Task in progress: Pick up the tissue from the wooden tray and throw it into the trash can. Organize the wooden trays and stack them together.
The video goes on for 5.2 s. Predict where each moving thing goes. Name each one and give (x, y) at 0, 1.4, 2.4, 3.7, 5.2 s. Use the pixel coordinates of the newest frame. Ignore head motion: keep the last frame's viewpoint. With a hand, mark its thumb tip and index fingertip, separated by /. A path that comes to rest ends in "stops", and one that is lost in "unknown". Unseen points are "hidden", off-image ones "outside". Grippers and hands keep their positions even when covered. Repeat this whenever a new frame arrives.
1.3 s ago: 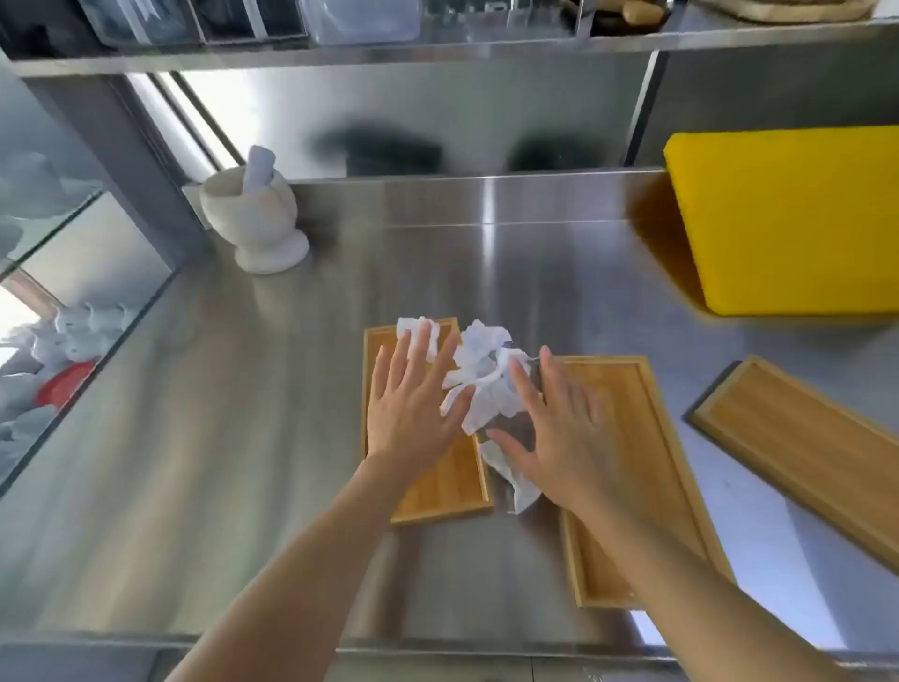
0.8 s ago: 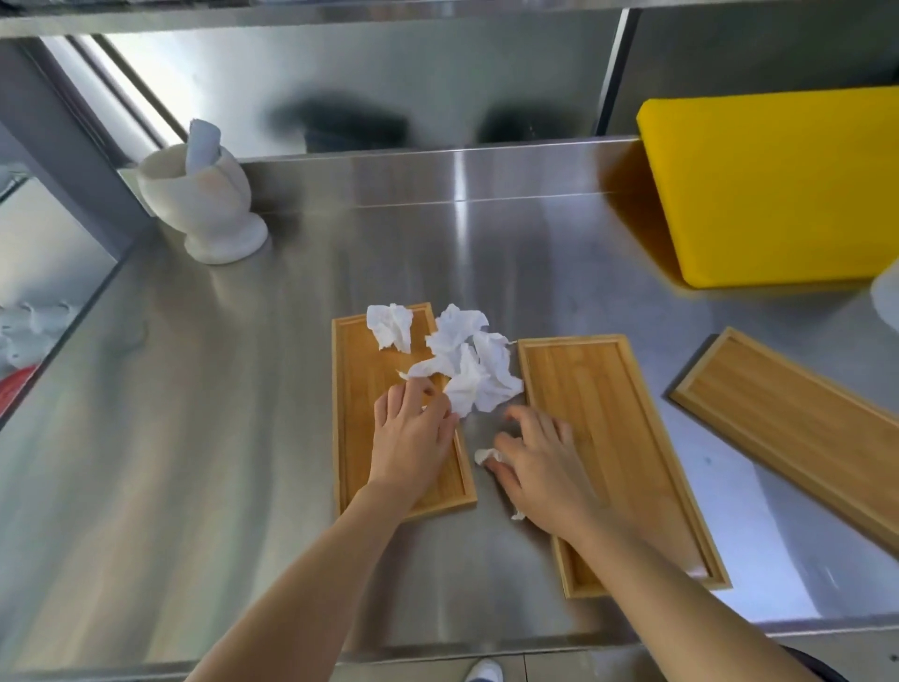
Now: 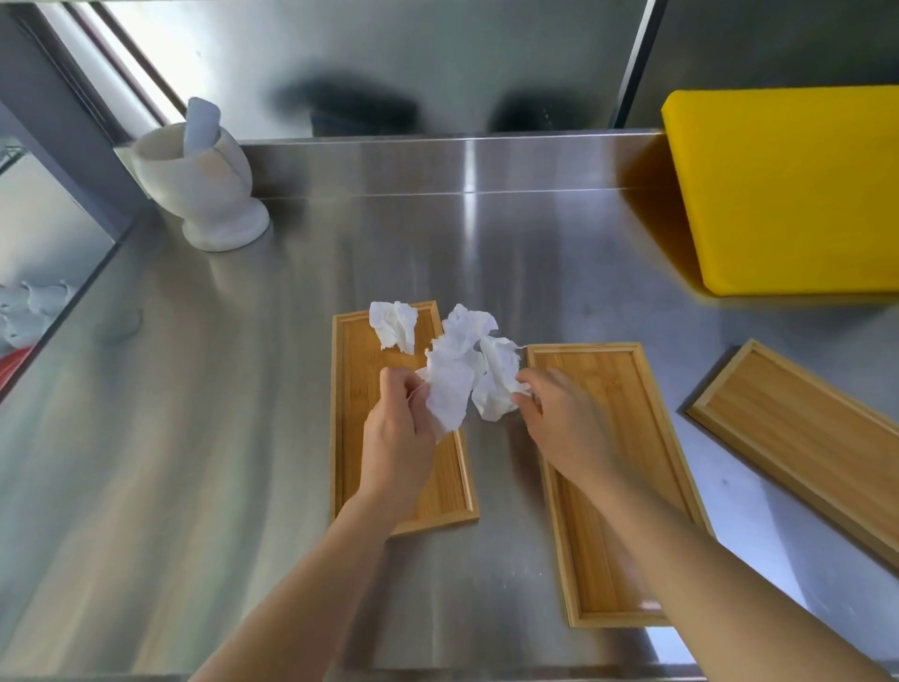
crumpled white tissue bunch: (449, 377) (386, 356) (492, 295) outside hidden
crumpled white tissue bunch: (497, 380) (452, 352) (604, 342) outside hidden
left hand: (418, 384)/(427, 394) (364, 357)/(368, 356) (492, 289)/(477, 331) outside outside
right hand: (513, 391)/(513, 378) (470, 354)/(453, 349) (601, 332)/(612, 332) outside outside

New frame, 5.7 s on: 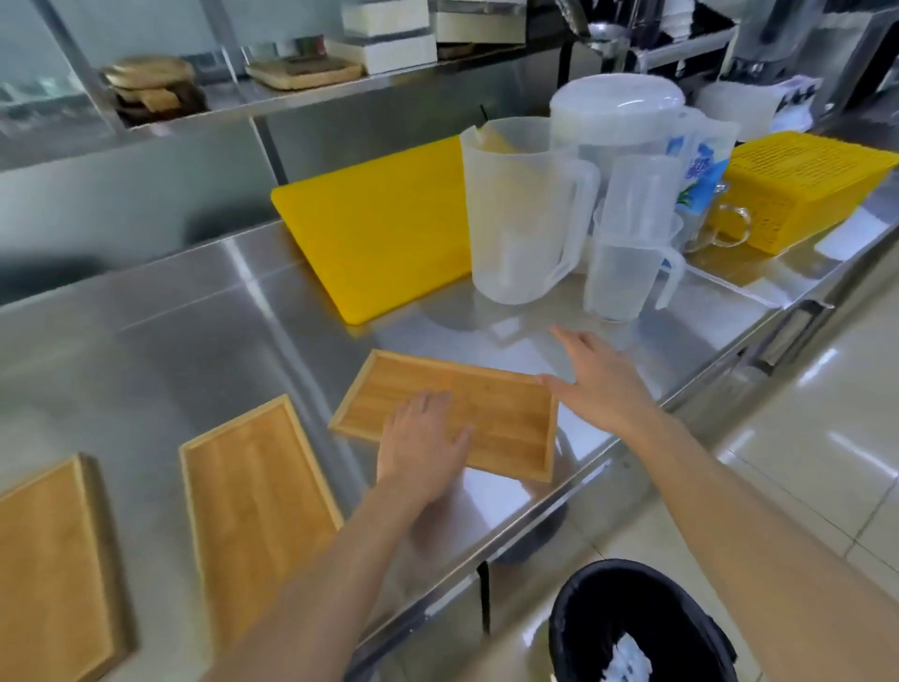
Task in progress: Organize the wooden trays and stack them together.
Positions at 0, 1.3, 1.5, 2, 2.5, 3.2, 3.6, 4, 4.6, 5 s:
rectangular bamboo tray: (261, 513) (261, 513) (261, 513) (261, 513) (261, 513) (261, 513) (261, 513) (283, 523) (279, 521) (275, 516)
rectangular bamboo tray: (452, 411) (455, 423) (451, 424) (408, 415) (278, 462) (277, 512) (268, 519) (271, 515) (269, 512) (266, 506)
left hand: (467, 417)/(447, 387) (440, 458)/(430, 468) (437, 468)/(439, 480) (358, 456)/(358, 477) (215, 555)/(218, 580) (204, 609)/(198, 635) (257, 654)/(190, 598) (289, 653)/(185, 600) (272, 654)/(183, 600) (269, 649)/(185, 597)
right hand: (538, 369)/(553, 321) (506, 423)/(530, 417) (499, 433)/(516, 440) (461, 413)/(486, 443) (338, 478)/(361, 500) (328, 526)/(345, 502) (298, 598)/(328, 501) (311, 643)/(323, 496) (318, 626)/(326, 492) (318, 609)/(328, 490)

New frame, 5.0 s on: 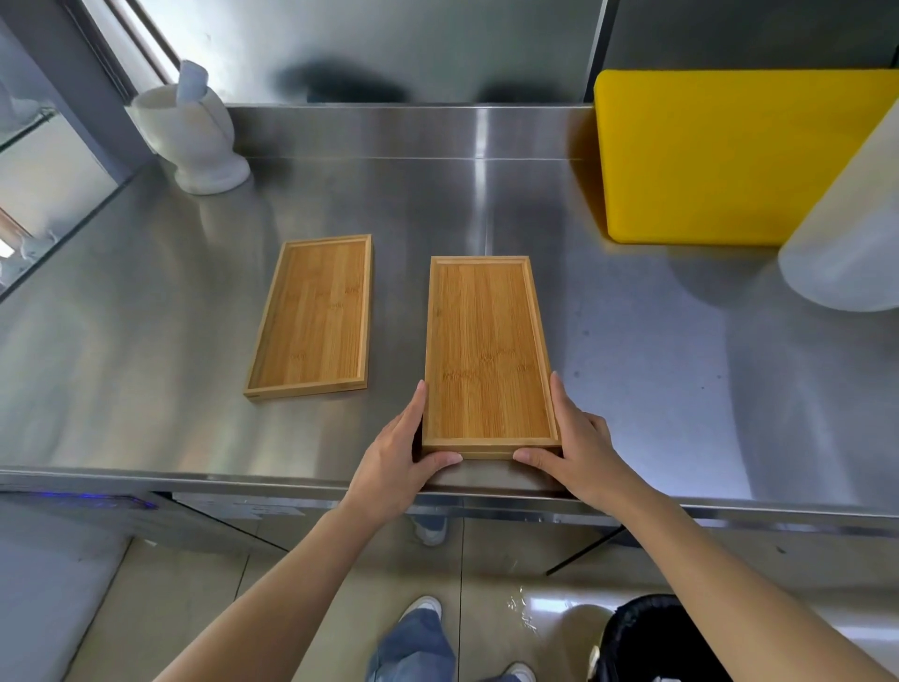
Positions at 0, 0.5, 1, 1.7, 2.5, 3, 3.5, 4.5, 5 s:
rectangular bamboo tray: (315, 314) (315, 314) (315, 314) (318, 314) (317, 332) (379, 279) (488, 304) (486, 320) (487, 321)
rectangular bamboo tray: (486, 361) (486, 356) (485, 340) stops
rectangular bamboo tray: (486, 349) (486, 343) (486, 328) stops
left hand: (461, 449)/(422, 373) (457, 440)/(421, 369) (461, 417)/(415, 347) (286, 323)/(256, 319) (271, 349)/(258, 365) (311, 285)/(306, 320) (447, 334)/(427, 308) (473, 419)/(437, 337) (470, 419)/(430, 339)
right hand: (508, 448)/(553, 365) (503, 444)/(546, 361) (500, 406)/(541, 337) (310, 341)/(359, 316) (334, 331)/(360, 336) (430, 261)/(429, 301) (545, 303)/(543, 343) (492, 427)/(547, 328) (500, 424)/(548, 327)

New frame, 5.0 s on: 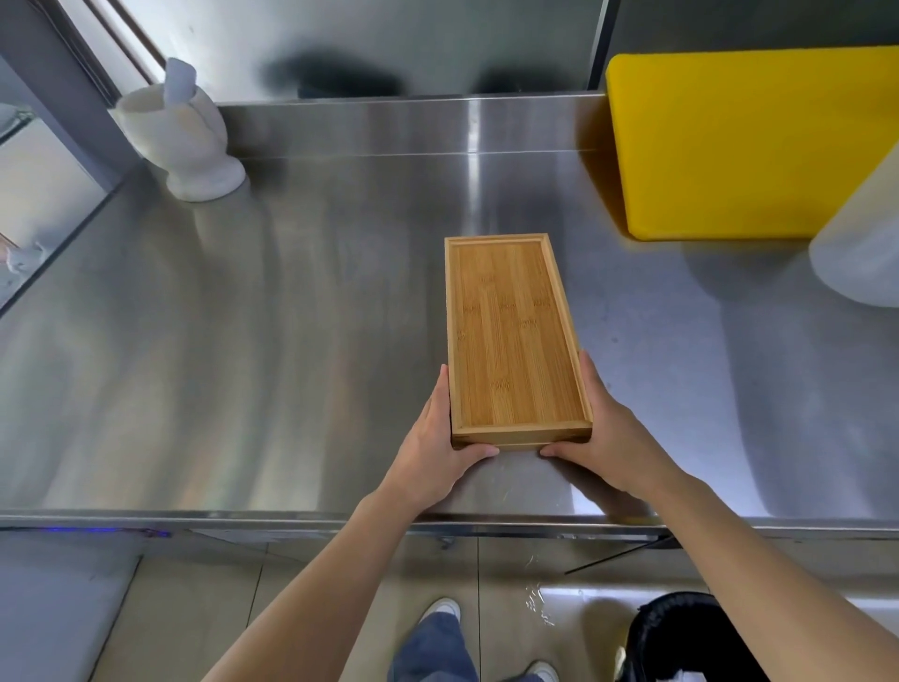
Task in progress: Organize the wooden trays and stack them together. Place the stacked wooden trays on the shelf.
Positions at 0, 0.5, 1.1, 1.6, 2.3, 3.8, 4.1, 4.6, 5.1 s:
rectangular bamboo tray: (513, 333) (515, 335) (510, 332) (508, 327) (509, 334) outside outside outside outside
rectangular bamboo tray: (513, 352) (513, 353) (507, 352) (503, 350) (503, 354) outside outside outside outside
rectangular bamboo tray: (513, 343) (514, 344) (506, 342) (504, 340) (502, 346) outside outside outside outside
left hand: (503, 442)/(455, 356) (510, 445)/(464, 363) (451, 348)/(443, 371) (452, 352)/(441, 380) (449, 363)/(436, 373) outside outside outside outside
right hand: (533, 445)/(583, 342) (526, 446)/(582, 342) (561, 358)/(562, 365) (564, 356)/(552, 366) (570, 354)/(555, 358) outside outside outside outside

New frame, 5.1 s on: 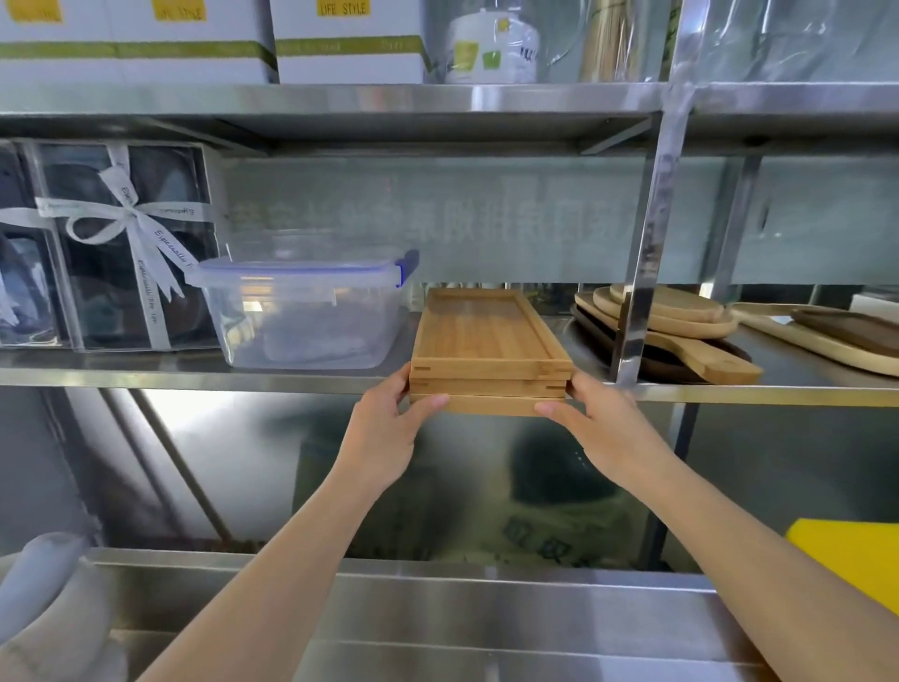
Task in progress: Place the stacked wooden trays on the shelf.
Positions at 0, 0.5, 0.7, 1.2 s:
rectangular bamboo tray: (487, 405) (486, 384) stops
rectangular bamboo tray: (487, 387) (486, 367) stops
left hand: (447, 385)/(436, 363) (455, 360)/(441, 342) (428, 341)/(440, 345) (446, 381)/(433, 352)
right hand: (535, 394)/(530, 360) (530, 348)/(526, 348) (540, 340)/(531, 338) (519, 391)/(519, 355)

